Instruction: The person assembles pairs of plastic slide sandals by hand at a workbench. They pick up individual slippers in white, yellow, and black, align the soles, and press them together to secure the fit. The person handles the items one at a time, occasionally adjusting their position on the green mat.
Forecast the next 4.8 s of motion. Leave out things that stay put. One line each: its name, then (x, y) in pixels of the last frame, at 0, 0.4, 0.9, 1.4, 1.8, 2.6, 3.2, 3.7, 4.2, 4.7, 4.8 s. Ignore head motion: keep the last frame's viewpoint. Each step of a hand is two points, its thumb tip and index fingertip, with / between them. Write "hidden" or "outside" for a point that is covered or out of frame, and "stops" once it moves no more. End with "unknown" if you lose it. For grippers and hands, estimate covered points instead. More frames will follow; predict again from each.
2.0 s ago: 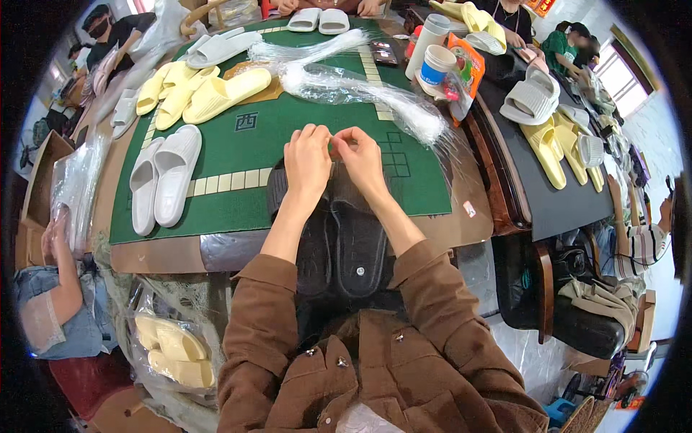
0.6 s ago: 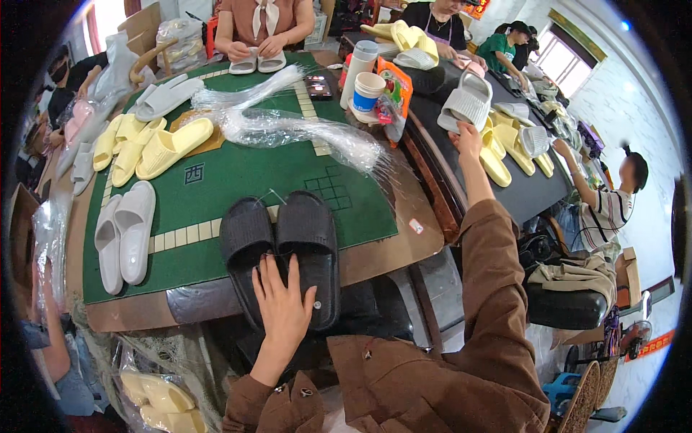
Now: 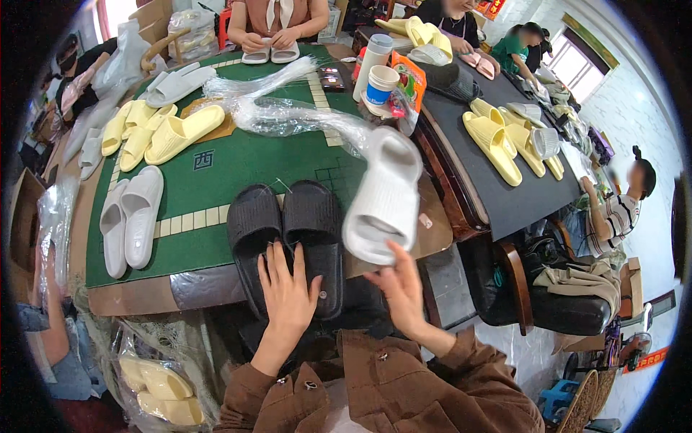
pair of black slippers: (285, 247) (283, 243) (240, 213) (164, 205) (121, 228) (121, 234) stops
white slipper (left foot): (381, 216) (349, 211) (316, 227) (301, 240) (297, 238) (230, 253) (270, 248) (283, 248) (279, 240) stops
white slipper (right foot): (391, 168) (382, 171) (365, 218) (360, 224) (363, 224) (376, 231) (324, 232) (335, 225) stops
clear plastic tie: hidden hidden hidden hidden hidden hidden hidden (399, 184) (499, 211) (419, 279) (409, 275)
left hand: (316, 277)/(297, 246) (312, 275)/(293, 243) (243, 228)/(241, 204) (153, 225)/(158, 203) (121, 246)/(118, 226) (198, 241)/(201, 205) (268, 222)/(279, 193) (312, 203)/(306, 180) (370, 220)/(377, 178) (371, 300)/(376, 294) (333, 291)/(338, 286)
right hand: (387, 268)/(387, 241) (386, 198)/(382, 174) (360, 238)/(354, 196) (351, 241)/(345, 210) (359, 234)/(379, 188) (396, 221)/(382, 187) (324, 208)/(319, 179) (402, 189)/(405, 185) (533, 217)/(520, 188) (502, 255)/(493, 260) (518, 245)/(508, 252)

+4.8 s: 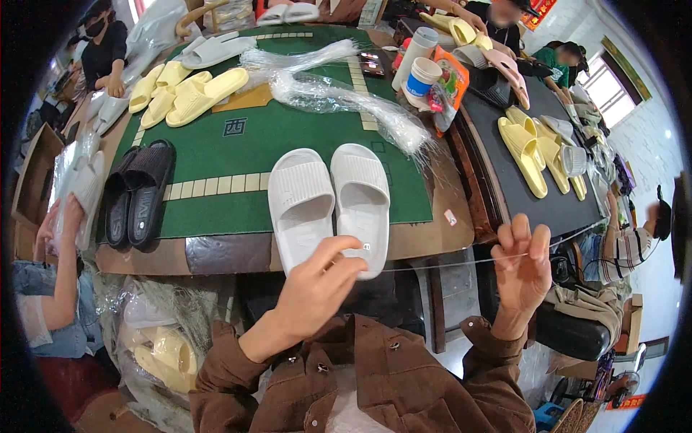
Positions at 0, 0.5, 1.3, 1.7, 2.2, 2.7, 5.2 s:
white slipper (left foot): (302, 211) (302, 211) (303, 216) (304, 221) (304, 221) (305, 218) (304, 231)
clear plastic tie: (435, 265) (344, 241) (340, 209) (339, 214) (337, 151) (288, 161) (317, 140)
left hand: (355, 273)/(361, 267) (320, 259)/(313, 241) (349, 214)/(326, 204) (346, 215)/(330, 216) (349, 210)/(330, 217) (352, 210)/(329, 214) (312, 139)/(316, 143)
right hand: (542, 251)/(531, 257) (374, 240)/(372, 235) (345, 196)/(346, 205) (353, 222)/(353, 218) (343, 143)/(346, 145) (294, 165)/(289, 157) (325, 143)/(322, 140)

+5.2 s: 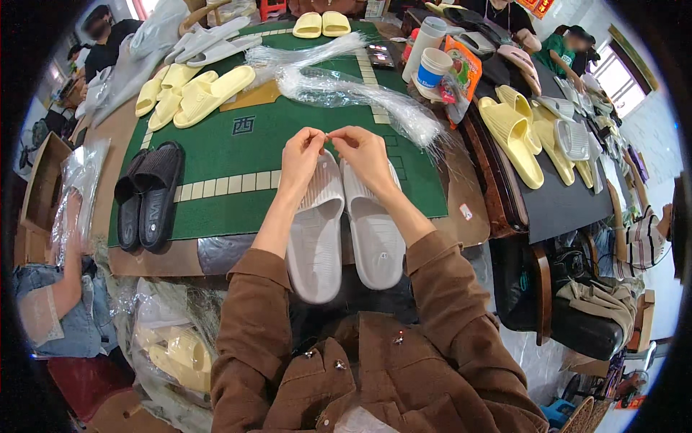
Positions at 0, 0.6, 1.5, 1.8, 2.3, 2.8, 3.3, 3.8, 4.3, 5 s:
white slipper (left foot): (317, 227) (317, 227) (317, 225) (313, 218) (312, 219) (306, 219) (271, 208) (163, 197) (142, 203) (141, 212)
white slipper (right foot): (375, 222) (375, 222) (375, 222) (375, 222) (371, 217) (365, 217) (329, 203) (200, 180) (170, 179) (170, 184)
yellow slipper (left foot): (511, 140) (511, 140) (511, 140) (505, 135) (509, 143) (510, 165) (425, 233) (315, 205) (311, 206) (304, 191)
yellow slipper (right foot): (518, 111) (518, 111) (518, 111) (518, 111) (513, 106) (515, 125) (421, 156) (354, 156) (351, 162) (351, 162)
clear plastic tie: (327, 136) (327, 141) (350, 162) (350, 162) (350, 162) hidden hidden hidden hidden hidden
clear plastic tie: hidden hidden hidden hidden hidden hidden hidden hidden (442, 156) (556, 198)
left hand: (322, 135)/(326, 139) (323, 140)/(326, 146) (329, 207)/(333, 190) (343, 250)/(349, 213) (353, 237)/(350, 200) (349, 236)/(344, 201) (308, 217)/(306, 193) (181, 192)/(181, 170) (155, 192)/(148, 177) (314, 145)/(309, 116)
right hand: (335, 139)/(332, 136) (333, 138)/(331, 136) (480, 126)/(481, 115) (520, 135)/(527, 127) (522, 132)/(523, 128) (516, 146)/(513, 130) (426, 196)/(433, 179) (331, 174)/(336, 153) (449, 156)/(451, 154) (570, 203)/(569, 196)

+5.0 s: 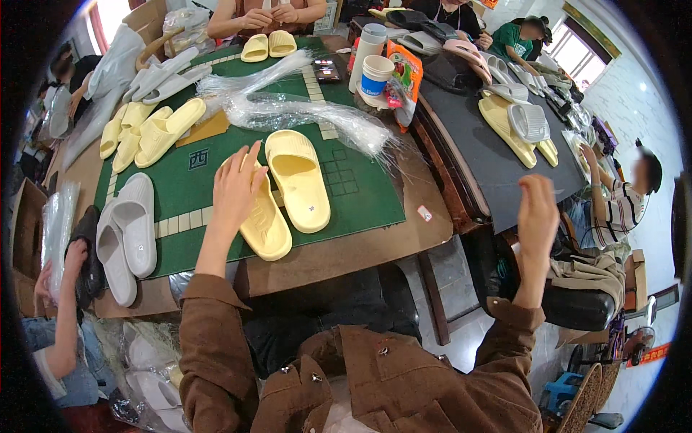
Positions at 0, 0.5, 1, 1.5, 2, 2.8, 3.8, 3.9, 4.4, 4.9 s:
yellow slipper (left foot): (263, 216) (275, 238) (278, 246) (278, 246) (277, 236) (273, 232) (282, 237) stops
yellow slipper (right foot): (297, 181) (328, 219) (331, 231) (331, 231) (330, 231) (332, 239) stops
clear plastic tie: (514, 184) (400, 217) (296, 234) (301, 247) (309, 233) (279, 181) (284, 184) (287, 180) (284, 183) (318, 156)
left hand: (264, 171)/(257, 143) (316, 201)/(310, 178) (248, 235)/(267, 219) (256, 236)/(241, 206) (291, 243)/(285, 230) (293, 236)/(286, 223) (293, 222)/(288, 199) (294, 222)/(289, 199) (296, 222)/(292, 201) (296, 223)/(293, 204)
right hand: (529, 187)/(526, 180) (435, 195)/(428, 192) (356, 236)/(352, 230) (347, 259)/(342, 253) (336, 230)/(328, 223) (290, 178)/(279, 173) (288, 181)/(293, 176) (290, 178)/(294, 175) (286, 183)/(293, 177) (334, 135)/(331, 137)

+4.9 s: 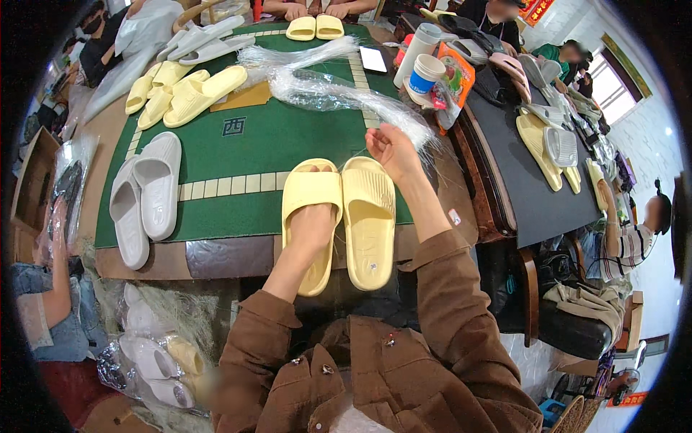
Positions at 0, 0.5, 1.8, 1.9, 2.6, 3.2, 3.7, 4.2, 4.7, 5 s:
yellow slipper (left foot): (311, 216) (308, 217) (310, 234) (310, 234) (310, 234) (312, 231) (314, 231) (323, 227) (313, 219) (314, 215)
yellow slipper (right foot): (369, 223) (369, 223) (369, 223) (369, 223) (369, 223) (380, 232) (377, 232) (377, 232) (380, 230) (375, 228)
light grey slipper (left foot): (560, 146) (560, 146) (560, 146) (560, 146) (560, 146) (560, 146) (560, 146) (558, 145) (522, 166) (512, 174)
light grey slipper (right foot): (545, 115) (545, 115) (545, 115) (545, 115) (545, 115) (545, 115) (545, 115) (545, 115) (526, 127) (522, 134)
clear plastic tie: (359, 143) (338, 170) (332, 157) (332, 156) (339, 150) (338, 156) (341, 151) (356, 158) stops
left hand: (327, 207)/(326, 187) (329, 230)/(328, 218) (326, 155)/(322, 156) (326, 155)/(323, 156) (321, 153)/(321, 155) (321, 157)/(320, 158) (320, 155)/(318, 157) (325, 165)/(325, 153) (347, 269)/(356, 230) (358, 249)/(356, 214)
right hand: (377, 125)/(374, 127) (343, 172)/(340, 172) (338, 156)/(339, 153) (337, 157)/(339, 154) (351, 148)/(352, 146) (393, 180)/(395, 178) (550, 177)/(552, 176) (550, 162)/(550, 162) (502, 182)/(511, 177) (488, 190)/(487, 167)

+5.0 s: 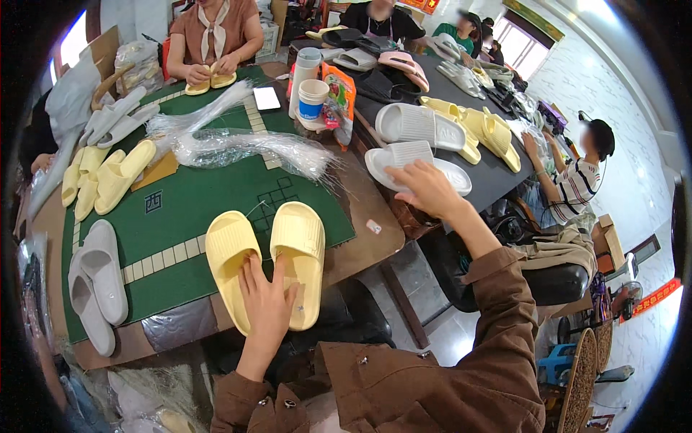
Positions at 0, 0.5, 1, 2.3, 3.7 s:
yellow slipper (left foot): (236, 268) (238, 266) (132, 276) (76, 296) (76, 296)
yellow slipper (right foot): (297, 263) (289, 261) (167, 265) (93, 279) (93, 279)
light grey slipper (left foot): (416, 169) (418, 170) (419, 182) (219, 264) (233, 282)
light grey slipper (right foot): (419, 126) (412, 128) (412, 137) (263, 238) (280, 241)
clear plastic tie: hidden hidden hidden (241, 269) (257, 278)
left hand: (291, 287)/(277, 256) (284, 281)/(269, 255) (152, 278)/(150, 260) (233, 245)/(215, 219) (221, 303)/(182, 272)
right hand: (401, 191)/(392, 170) (435, 155)/(437, 134) (432, 156)/(432, 147) (274, 258)/(265, 250) (309, 277)/(296, 271)

